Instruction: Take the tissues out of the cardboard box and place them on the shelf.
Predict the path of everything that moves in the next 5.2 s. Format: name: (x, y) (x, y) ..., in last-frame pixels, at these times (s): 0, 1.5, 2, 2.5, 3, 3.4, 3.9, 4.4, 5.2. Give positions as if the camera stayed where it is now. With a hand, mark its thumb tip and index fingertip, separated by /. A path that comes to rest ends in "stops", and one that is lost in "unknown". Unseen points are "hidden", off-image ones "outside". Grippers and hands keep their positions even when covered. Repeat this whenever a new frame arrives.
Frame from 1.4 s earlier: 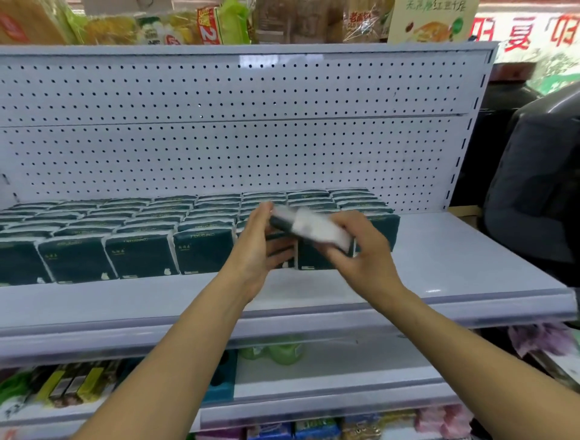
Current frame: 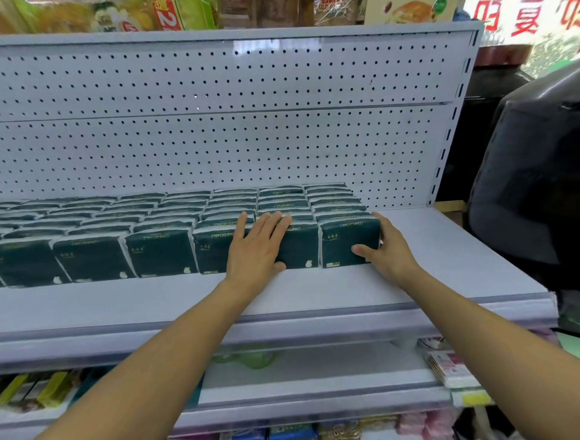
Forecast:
left hand: (287, 257)/(286, 210) outside outside outside outside outside outside outside outside
right hand: (354, 247)/(364, 215) outside outside outside outside outside outside outside outside

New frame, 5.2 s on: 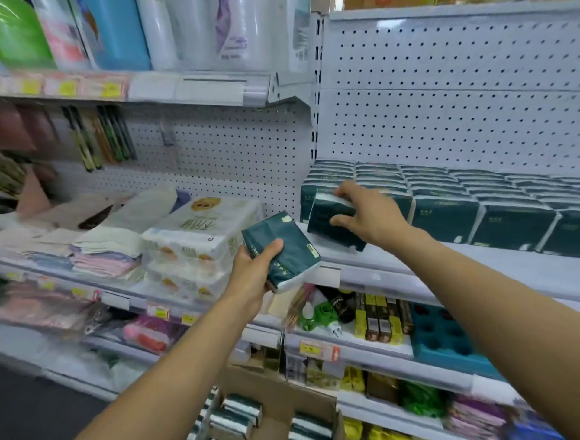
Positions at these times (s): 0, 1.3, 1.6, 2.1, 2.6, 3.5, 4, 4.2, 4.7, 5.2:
dark green tissue pack: (335, 222) (322, 209) stops
dark green tissue pack: (281, 251) (307, 252) (358, 244) (387, 223) (383, 221) (389, 213) stops
left hand: (281, 242)/(275, 237) (298, 235)/(300, 213) (324, 225)/(327, 216) (326, 216)/(293, 184) (325, 216)/(305, 184) (244, 329)/(251, 307) outside/(210, 437) outside outside outside
right hand: (331, 216)/(337, 192) (306, 230)/(311, 218) (366, 234)/(366, 222) (398, 221)/(407, 215) (388, 216)/(397, 195) (291, 340)/(298, 320) outside outside/(252, 422) outside/(243, 427) (250, 422)/(252, 434)

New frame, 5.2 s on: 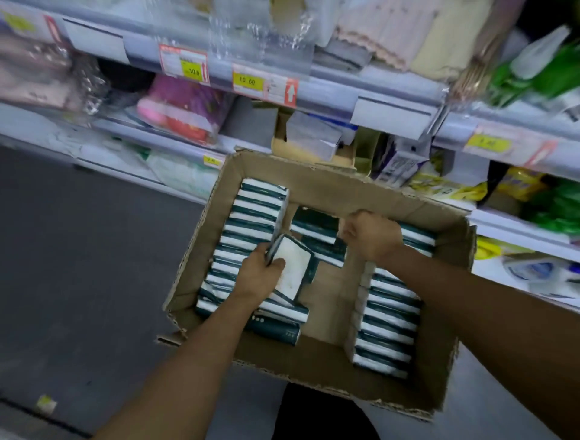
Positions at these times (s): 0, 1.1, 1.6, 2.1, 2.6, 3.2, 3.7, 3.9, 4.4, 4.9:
dark green tissue pack: hidden (348, 177) outside hidden hidden hidden hidden hidden hidden hidden
dark green tissue pack: (290, 268) (338, 239) hidden hidden hidden hidden hidden hidden hidden hidden
left hand: (279, 257)/(277, 251) (321, 177)/(321, 189) unknown
right hand: (348, 230)/(354, 243) (370, 232)/(375, 189) unknown

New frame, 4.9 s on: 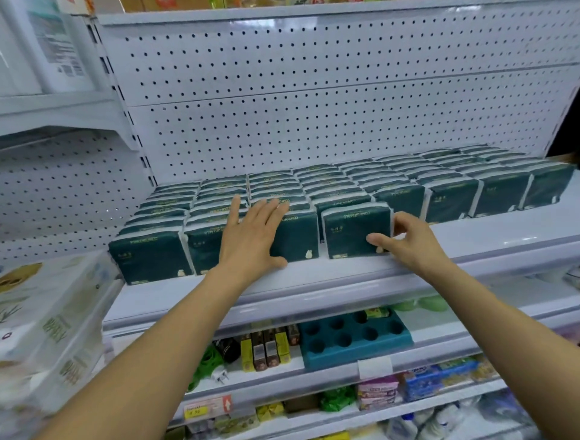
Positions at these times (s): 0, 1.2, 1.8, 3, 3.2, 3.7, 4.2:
dark green tissue pack: (357, 230) (347, 223) stops
left hand: (291, 256)/(286, 196) (215, 379)/(208, 330) outside outside outside outside outside/(114, 436)
right hand: (369, 236)/(388, 239) (270, 371)/(276, 331) outside outside outside outside outside

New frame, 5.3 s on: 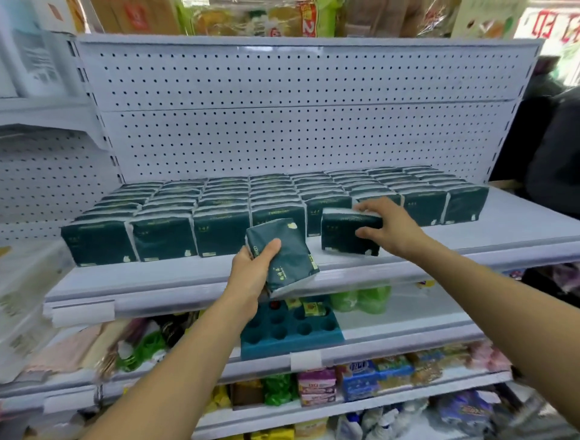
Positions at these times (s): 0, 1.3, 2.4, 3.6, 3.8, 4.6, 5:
dark green tissue pack: (351, 232) hidden (332, 220) stops
dark green tissue pack: (282, 256) (342, 233) (377, 218) hidden hidden hidden hidden
left hand: (279, 238)/(274, 240) (336, 229)/(327, 208) (362, 217)/(356, 189) (92, 381)/(54, 353) outside outside outside
right hand: (356, 229)/(354, 207) (346, 214)/(351, 224) (391, 214)/(395, 198) (150, 334)/(131, 307) (40, 405)/(33, 386) outside outside

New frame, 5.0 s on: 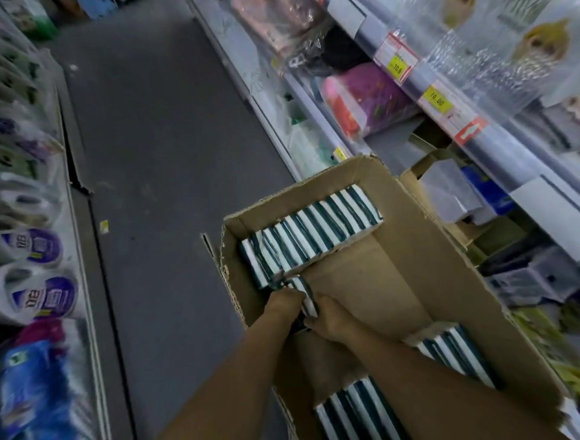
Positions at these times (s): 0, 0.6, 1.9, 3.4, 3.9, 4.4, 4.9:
dark green tissue pack: (305, 298) (338, 293) hidden hidden hidden hidden hidden
dark green tissue pack: (290, 304) (302, 288) hidden hidden hidden hidden hidden
left hand: (300, 301)/(315, 310) (317, 288)/(284, 277) unknown
right hand: (304, 317)/(309, 303) (348, 306)/(339, 298) unknown

